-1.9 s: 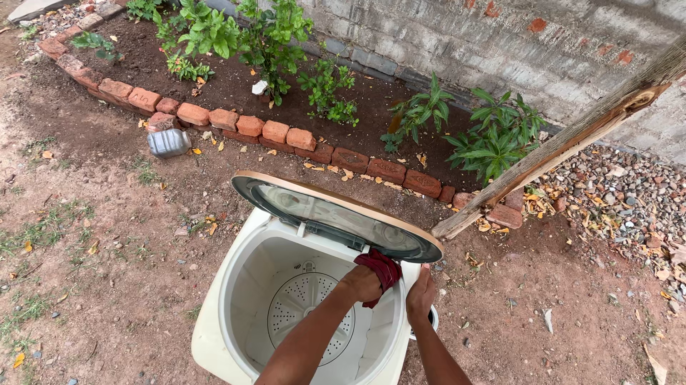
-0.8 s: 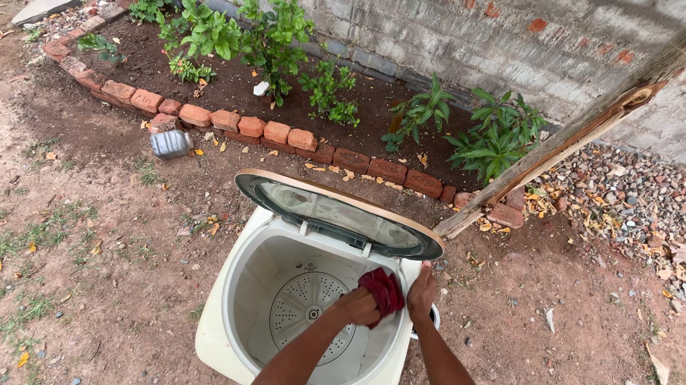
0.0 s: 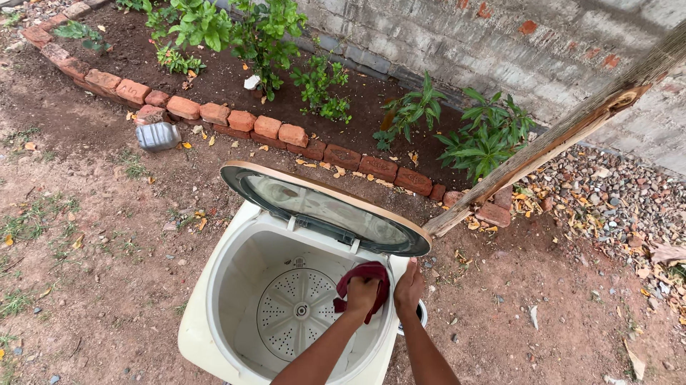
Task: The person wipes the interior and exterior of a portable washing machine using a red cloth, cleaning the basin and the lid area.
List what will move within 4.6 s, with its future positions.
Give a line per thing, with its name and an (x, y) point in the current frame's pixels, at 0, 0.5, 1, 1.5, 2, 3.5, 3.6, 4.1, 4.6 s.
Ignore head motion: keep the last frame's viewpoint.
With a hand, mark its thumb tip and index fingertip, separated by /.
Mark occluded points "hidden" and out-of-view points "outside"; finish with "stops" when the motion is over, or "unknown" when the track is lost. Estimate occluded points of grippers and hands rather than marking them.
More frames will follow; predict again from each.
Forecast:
dark red cloth: (366, 284) (368, 275) (372, 281) (375, 286) (371, 314) (364, 288) (365, 284) (363, 272) (370, 291)
left hand: (377, 278)/(377, 283) (386, 262)/(379, 267) (390, 263)/(374, 262) (389, 271)/(379, 275) (373, 296)/(375, 304) (377, 285)/(373, 292) (376, 275)/(372, 283) (387, 269)/(378, 276) (389, 277)/(378, 283)

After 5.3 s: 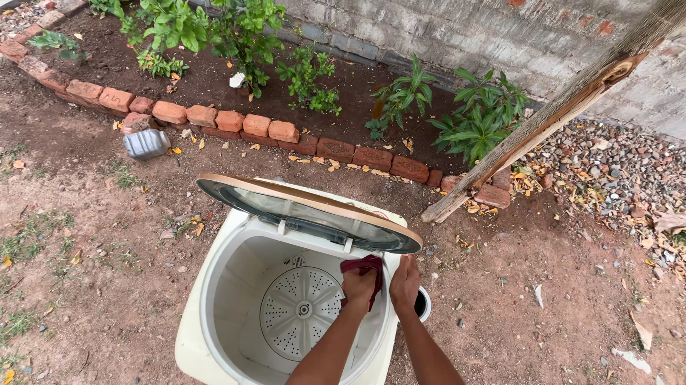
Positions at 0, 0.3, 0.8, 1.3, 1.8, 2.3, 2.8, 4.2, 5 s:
dark red cloth: (364, 275) (360, 279) (345, 284) (353, 271) (352, 282) (351, 273) (359, 281) (347, 266) (359, 339)
left hand: (374, 271)/(372, 275) (375, 275)/(373, 276) (347, 261)/(351, 259) (369, 262)/(366, 262) (354, 268)/(358, 273) (356, 252)/(355, 259) (376, 262)/(372, 267) (367, 266)/(364, 260) (381, 325)/(371, 342)

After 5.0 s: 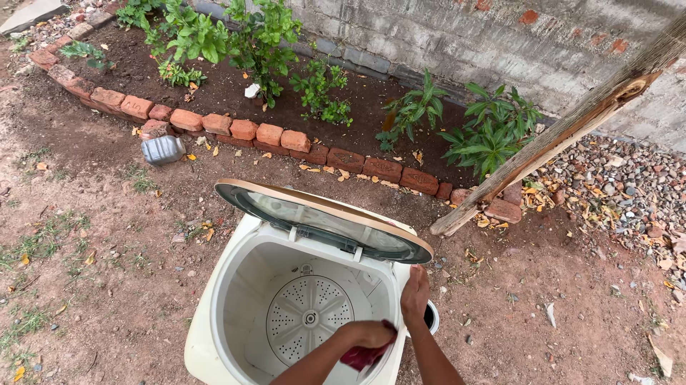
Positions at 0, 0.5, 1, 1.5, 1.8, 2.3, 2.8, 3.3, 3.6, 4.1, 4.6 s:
dark red cloth: (368, 349) (366, 307) (376, 299) (381, 293) (373, 301) (385, 282) (363, 292) (372, 322) (356, 356) (297, 333) (308, 333)
left hand: (390, 336)/(379, 352) (387, 266)/(381, 278) (392, 270)/(385, 280) (395, 269)/(389, 275) (393, 310)/(380, 296) (391, 296)/(383, 269) (378, 286)/(385, 270) (377, 327)/(390, 320) (360, 353)/(364, 341) (291, 336)/(310, 321) (281, 320)/(305, 312)
right hand: (415, 269)/(411, 265) (416, 266)/(412, 261) (415, 266)/(413, 259) (417, 267)/(412, 262) (419, 266)/(417, 262) (418, 267)/(419, 264) (417, 268)/(412, 263) (417, 269)/(418, 265) (420, 267)/(415, 261) (422, 270)/(409, 281) (400, 296)/(414, 284)

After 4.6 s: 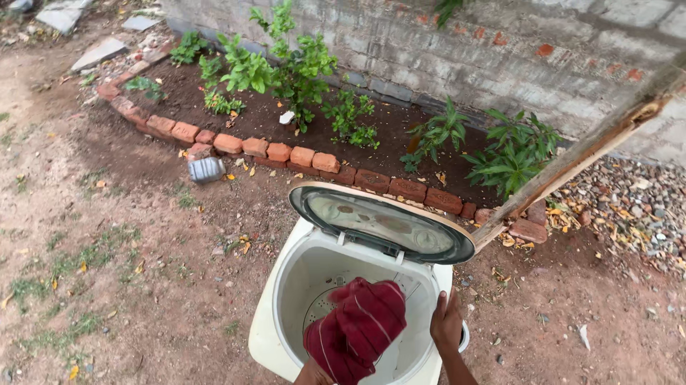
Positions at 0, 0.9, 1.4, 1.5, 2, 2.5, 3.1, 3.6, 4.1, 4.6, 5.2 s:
dark red cloth: (356, 327) (412, 321) (408, 293) (409, 293) (414, 301) (410, 329) (407, 322) (416, 315) (417, 306) (408, 350) (411, 340)
left hand: (331, 314)/(352, 309) (413, 307)/(419, 308) (427, 286)/(422, 283) (426, 289)/(418, 287) (427, 299)/(420, 293) (415, 337)/(411, 334) (411, 338)/(406, 334) (424, 326)/(420, 325) (426, 313)/(422, 313) (412, 360)/(413, 354) (411, 353)/(411, 349)
right hand: (442, 293)/(453, 285) (449, 277)/(454, 291) (445, 282)/(451, 293) (442, 278)/(450, 290) (439, 279)/(451, 279) (443, 281)/(455, 280) (440, 276)/(457, 273) (441, 275)/(460, 272) (444, 282)/(458, 280) (448, 283)/(467, 278) (449, 282)/(458, 289)

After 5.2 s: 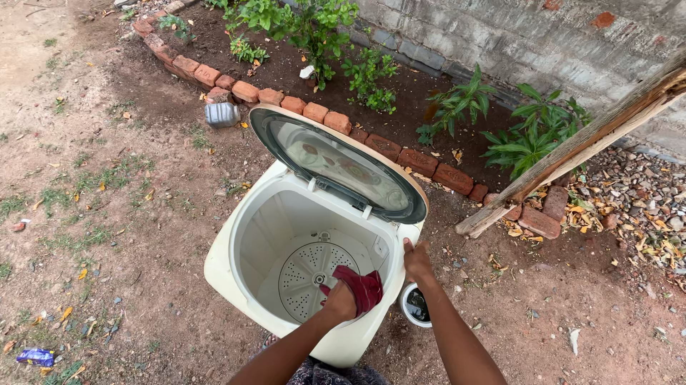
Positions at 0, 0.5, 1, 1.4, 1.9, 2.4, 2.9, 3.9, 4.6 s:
dark red cloth: (359, 289) (374, 254) (378, 252) (369, 280) (336, 307) (337, 283) (378, 249) (368, 278) (358, 292)
left hand: (356, 300)/(357, 296) (382, 257)/(380, 257) (391, 252)/(388, 253) (378, 282)/(374, 281) (339, 313)/(336, 309) (349, 269)/(348, 265) (388, 245)/(384, 249) (369, 284)/(366, 287) (356, 302)/(352, 301)

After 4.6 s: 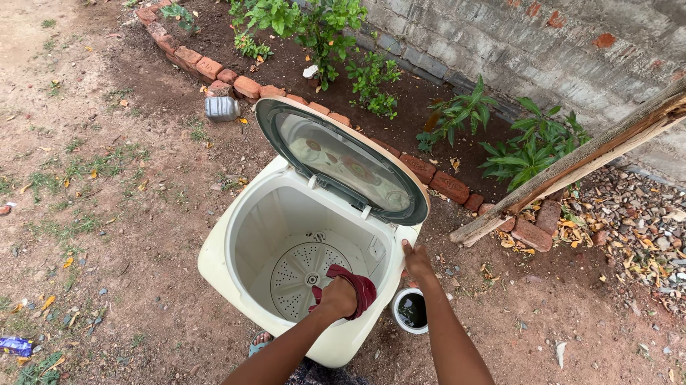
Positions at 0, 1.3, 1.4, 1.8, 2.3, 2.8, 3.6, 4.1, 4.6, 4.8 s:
dark red cloth: (352, 290) (320, 272) (321, 266) (334, 262) (347, 265) (349, 268) (361, 283) (304, 302) (282, 299) (294, 298)
left hand: (349, 299)/(346, 298) (311, 272)/(315, 268) (304, 268)/(313, 262) (307, 248)/(317, 242) (307, 225)/(310, 221) (252, 286)/(237, 254) (232, 270)/(232, 269) (228, 270)/(231, 269) (228, 266)/(232, 267) (229, 264)/(232, 267)
right hand: (405, 241)/(410, 252) (402, 237)/(414, 248) (399, 244)/(420, 243) (378, 238)/(365, 236) (359, 256)/(346, 247) (353, 281)/(343, 258) (381, 279)/(376, 285) (310, 313)/(311, 314) (288, 310)/(288, 307) (306, 312)/(300, 310)

